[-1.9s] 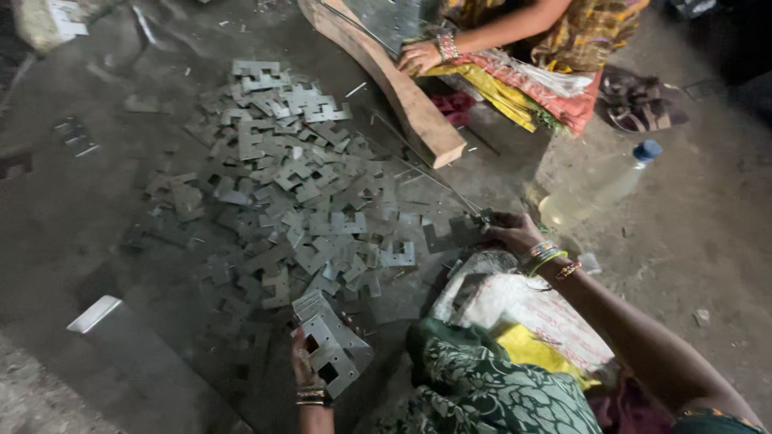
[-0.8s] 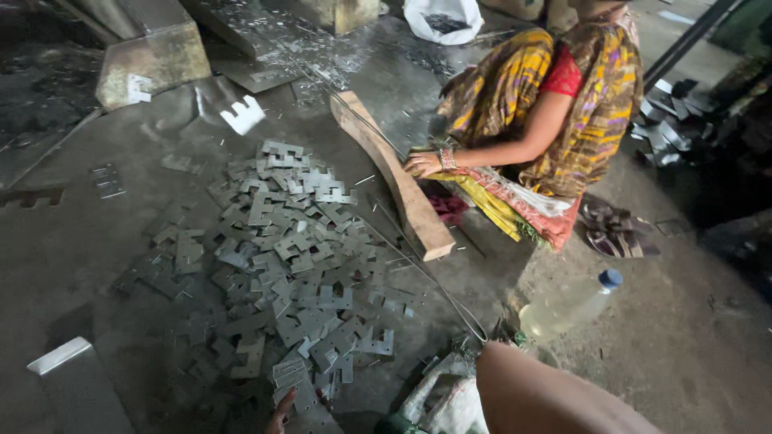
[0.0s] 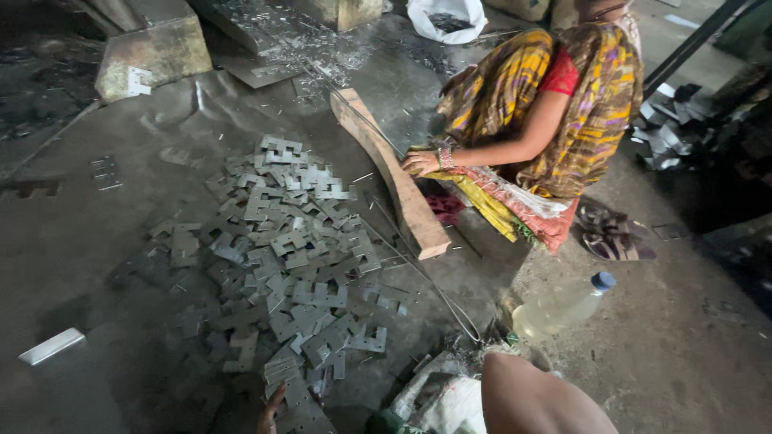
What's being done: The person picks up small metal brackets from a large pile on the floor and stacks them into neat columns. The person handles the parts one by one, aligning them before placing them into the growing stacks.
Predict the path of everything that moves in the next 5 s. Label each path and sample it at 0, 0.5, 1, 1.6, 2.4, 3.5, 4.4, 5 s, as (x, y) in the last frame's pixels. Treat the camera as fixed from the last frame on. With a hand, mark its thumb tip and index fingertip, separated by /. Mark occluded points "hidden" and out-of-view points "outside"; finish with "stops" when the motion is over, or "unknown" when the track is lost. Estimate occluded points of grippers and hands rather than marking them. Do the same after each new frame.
thick stack of notched metal brackets: (296, 395) (303, 394) (286, 404) (298, 408) (279, 409) (289, 411) (274, 410) (266, 417)
left hand: (276, 360)/(286, 350) (288, 374)/(299, 361) (270, 385)/(288, 378) (256, 388)/(282, 380) (250, 407)/(264, 399) (241, 424)/(267, 398) (239, 396)/(270, 379) (236, 410)/(265, 393)
right hand: (579, 355)/(580, 328) (548, 356)/(545, 334) (333, 346)/(319, 323) (321, 347)/(307, 336) (295, 349)/(280, 332) (306, 355)/(312, 340) (301, 357)/(311, 325) (297, 346)/(304, 316)

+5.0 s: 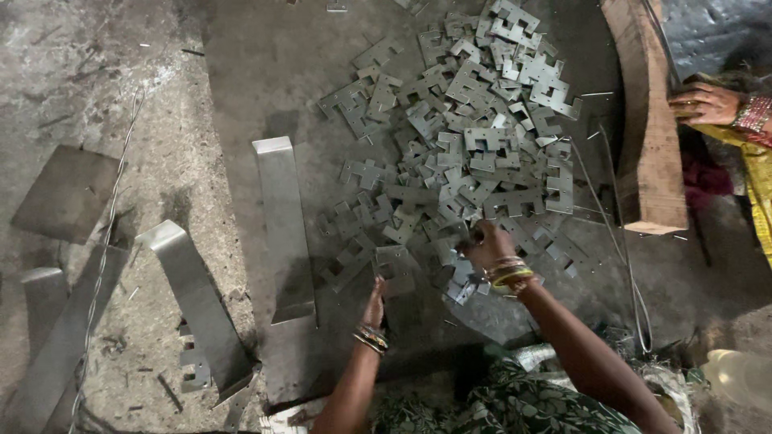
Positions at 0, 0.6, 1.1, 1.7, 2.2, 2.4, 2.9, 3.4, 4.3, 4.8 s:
thick stack of notched metal brackets: (397, 287) (393, 291) (395, 296) (424, 301) (421, 293) (418, 295) (415, 294) (412, 297) (410, 290) (415, 307)
notched metal bracket: hidden hidden hidden hidden (511, 242) (510, 241) (449, 287) hidden hidden hidden
left hand: (378, 268)/(401, 266) (370, 268)/(374, 255) (377, 271)/(386, 265) (401, 272)/(405, 248) (396, 275)/(418, 270) (398, 275)/(421, 277) (398, 267)/(419, 266) (391, 269)/(410, 268) (385, 269)/(404, 265) (395, 267)/(419, 265)
right hand: (450, 246)/(467, 221) (457, 247)/(440, 236) (473, 257)/(462, 247) (519, 285)/(524, 270) (511, 250)/(518, 216) (507, 258)/(522, 221) (478, 275)/(487, 257) (476, 247)/(513, 222) (458, 284)/(473, 251) (476, 275)/(481, 262)

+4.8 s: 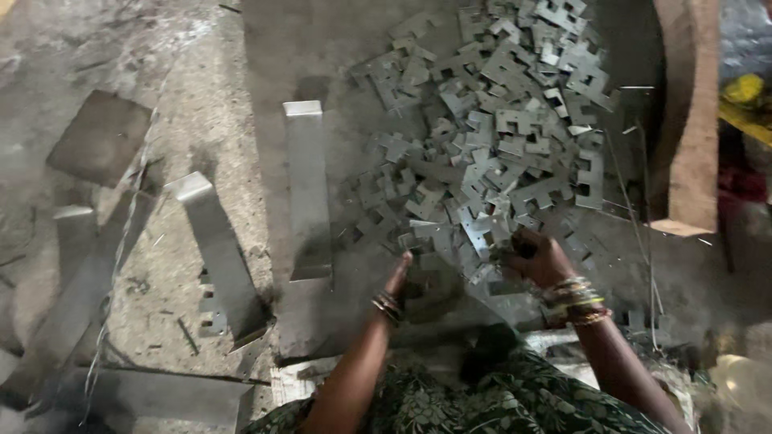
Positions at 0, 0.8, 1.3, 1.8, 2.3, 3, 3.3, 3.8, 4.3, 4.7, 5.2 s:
thick stack of notched metal brackets: (431, 283) (311, 204) (306, 213) (302, 214) (289, 190) (303, 119) stops
small stack of notched metal brackets: hidden hidden hidden hidden hidden hidden hidden hidden (423, 267) (384, 264) (393, 262)
notched metal bracket: hidden hidden hidden hidden hidden (379, 200) (387, 196) (430, 224) hidden hidden hidden
left hand: (413, 244)/(436, 244) (335, 212)/(301, 170) (315, 209)/(302, 204) (260, 186)/(267, 185) (307, 229)/(280, 227) (384, 244)/(377, 232) (385, 251)/(387, 244) (400, 234)/(381, 223) (415, 238)/(413, 244) (391, 251)/(378, 251) (390, 243)/(380, 239)
right hand: (495, 258)/(501, 245) (335, 211)/(350, 158) (338, 227)/(329, 184) (321, 238)/(309, 193) (320, 203)/(310, 166) (403, 195)/(385, 176) (405, 193)/(396, 177) (450, 233)/(451, 206) (451, 242)/(447, 212) (427, 176)/(419, 163) (438, 210)/(432, 192)

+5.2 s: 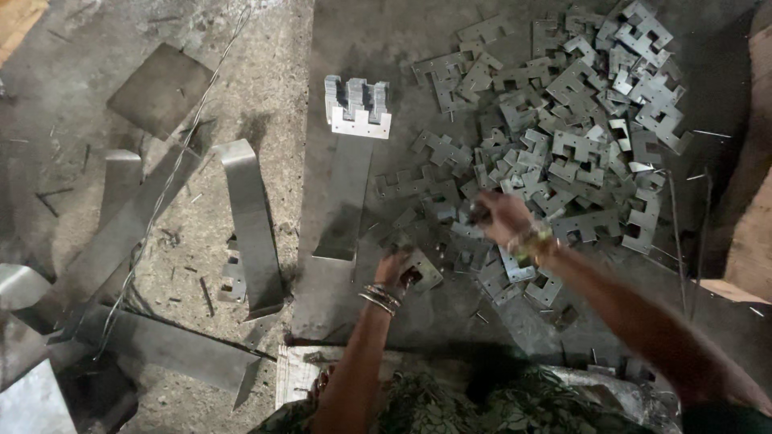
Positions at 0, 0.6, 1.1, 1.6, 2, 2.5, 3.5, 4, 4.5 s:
small stack of notched metal brackets: (417, 265) (414, 256) (430, 265) (437, 287) (429, 267) (425, 269) (435, 271) stops
notched metal bracket: (470, 217) (468, 233) hidden hidden hidden hidden hidden hidden hidden
left hand: (418, 246)/(407, 240) (406, 242)/(407, 241) (404, 239)/(429, 241) (427, 246)/(445, 269) (434, 257)/(435, 251) (427, 258)/(427, 250) (442, 258)/(447, 256) (417, 244)/(432, 249) (420, 258)/(431, 257)
right hand: (476, 223)/(473, 203) (477, 256)/(486, 231) (502, 226)/(504, 207) (511, 235)/(494, 218) (494, 260)/(489, 239) (515, 238)/(511, 191) (504, 243)/(503, 231) (499, 238)/(477, 217) (498, 216)/(466, 193)

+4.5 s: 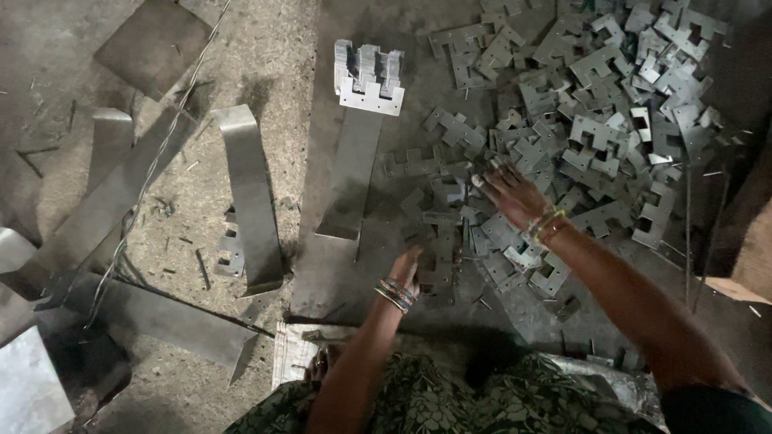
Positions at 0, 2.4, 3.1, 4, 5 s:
right hand: (506, 202)/(475, 176) (523, 225)/(511, 215) (502, 234)/(500, 218) (487, 215)/(471, 201) (482, 216)/(465, 201)

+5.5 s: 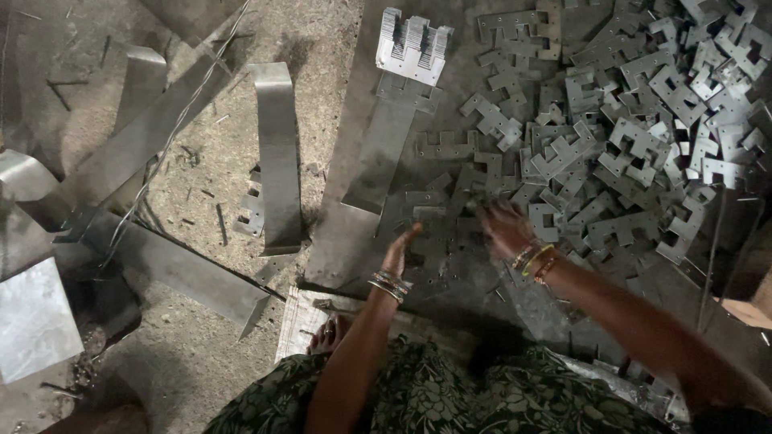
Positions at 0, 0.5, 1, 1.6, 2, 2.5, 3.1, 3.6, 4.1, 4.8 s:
small stack of notched metal brackets: (431, 244) (431, 244) (425, 248) (426, 251) (418, 251) (418, 246) (417, 249) (424, 258) stops
notched metal bracket: hidden hidden (464, 194) (464, 194) (462, 200) (467, 230) hidden hidden hidden hidden
left hand: (411, 220)/(426, 221) (420, 229)/(421, 234) (414, 229)/(429, 225) (420, 227)/(423, 225) (413, 234)/(424, 233) (407, 228)/(419, 226) (409, 233)/(419, 234) (405, 222)/(421, 228) (416, 231)/(434, 229) (396, 221)/(407, 217)
right hand: (494, 242)/(473, 204) (492, 227)/(492, 199) (511, 235)/(489, 217) (504, 232)/(499, 211) (467, 250)/(467, 234) (469, 233)/(483, 190) (477, 198)/(459, 189) (483, 191)/(480, 183) (484, 188)/(512, 149) (494, 220)/(487, 203)

